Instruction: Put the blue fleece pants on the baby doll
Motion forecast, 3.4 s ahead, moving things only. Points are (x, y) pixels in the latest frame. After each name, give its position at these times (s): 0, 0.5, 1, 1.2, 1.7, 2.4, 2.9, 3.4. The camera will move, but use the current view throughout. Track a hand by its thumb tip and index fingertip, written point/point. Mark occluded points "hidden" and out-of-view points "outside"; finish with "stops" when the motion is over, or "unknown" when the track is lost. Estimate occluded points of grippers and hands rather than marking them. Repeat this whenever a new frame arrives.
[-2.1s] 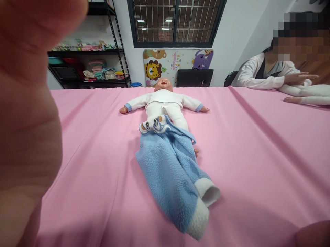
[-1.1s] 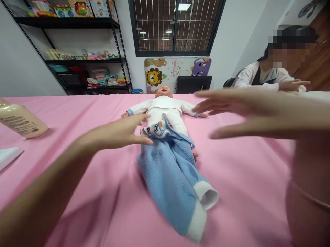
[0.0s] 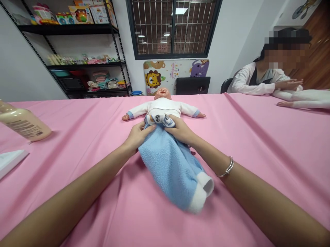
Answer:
blue fleece pants: (168, 159) (169, 158) (173, 151) (160, 143) (161, 140) (157, 146) (162, 141) (167, 148)
baby doll: (163, 110) (163, 110) (163, 110) (163, 110) (163, 110) (162, 115) (160, 113) (157, 115)
left hand: (159, 125)/(156, 122) (156, 122)/(156, 127) (156, 136)/(152, 137) (151, 118)/(151, 120) (153, 122)/(155, 124) (147, 124)/(147, 123) (159, 131)/(155, 128) (168, 130)/(164, 117)
right hand: (165, 129)/(158, 121) (167, 128)/(161, 117) (168, 122)/(163, 117) (162, 127)/(159, 123) (170, 121)/(165, 119) (158, 137)/(157, 133) (164, 127)/(163, 119) (164, 126)/(166, 123)

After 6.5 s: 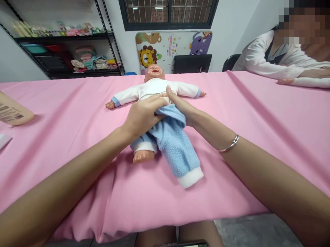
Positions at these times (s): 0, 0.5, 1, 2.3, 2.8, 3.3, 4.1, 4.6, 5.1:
blue fleece pants: (166, 134) (161, 123) (165, 116) (162, 116) (163, 109) (165, 112) (161, 108) (161, 110) (160, 113)
left hand: (165, 110)/(168, 110) (162, 100)/(161, 99) (162, 108)/(163, 103) (160, 98)/(159, 96) (157, 94)/(159, 93) (174, 102)/(168, 96) (159, 90)/(158, 92) (161, 91)/(159, 93) (147, 102)/(146, 104)
right hand: (159, 85)/(157, 105) (167, 102)/(165, 105) (176, 90)/(175, 95) (172, 112)/(166, 99) (173, 102)/(173, 95) (175, 92)/(175, 92) (168, 119)/(164, 105) (177, 102)/(179, 100) (179, 98)/(177, 98)

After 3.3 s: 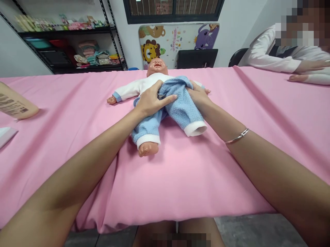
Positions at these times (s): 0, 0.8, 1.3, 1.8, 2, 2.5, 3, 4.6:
blue fleece pants: (168, 108) (163, 103) (163, 105) (162, 109) (162, 109) (163, 116) (161, 112) (167, 112)
baby doll: (159, 81) (157, 81) (158, 81) (159, 84) (160, 84) (159, 90) (159, 91) (164, 96)
left hand: (177, 97)/(170, 91) (162, 84)/(161, 87) (163, 86)/(162, 88) (149, 97)/(148, 99) (150, 99)/(148, 96) (148, 109)/(146, 104) (147, 96)/(147, 98) (139, 97)/(139, 91)
right hand: (178, 87)/(178, 86) (170, 114)/(167, 100) (180, 98)/(182, 95) (182, 93)/(180, 93) (171, 99)/(170, 96) (179, 97)/(180, 97) (167, 95)/(166, 91) unknown

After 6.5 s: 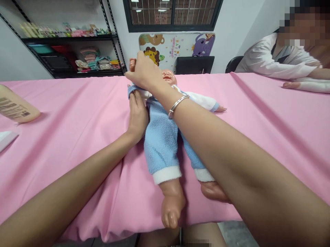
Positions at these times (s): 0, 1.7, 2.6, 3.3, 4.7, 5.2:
blue fleece pants: (165, 130) (173, 124) stops
baby doll: (166, 113) (171, 110) (169, 107) stops
left hand: (149, 104)/(142, 90) (117, 104)/(109, 102) unknown
right hand: (127, 74)/(133, 65) (159, 76)/(167, 75) (192, 89)/(194, 90) (202, 92)/(208, 80) unknown

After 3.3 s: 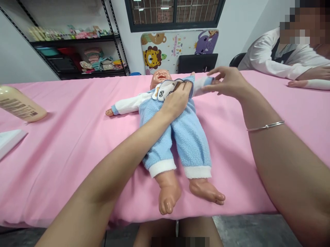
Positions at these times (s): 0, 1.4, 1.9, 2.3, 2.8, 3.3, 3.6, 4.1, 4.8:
blue fleece pants: (175, 127) (173, 127) (174, 125) (174, 124) (168, 122) (164, 122) (164, 121) (167, 120) (166, 119)
left hand: (183, 95)/(193, 83) (189, 98)/(199, 84) unknown

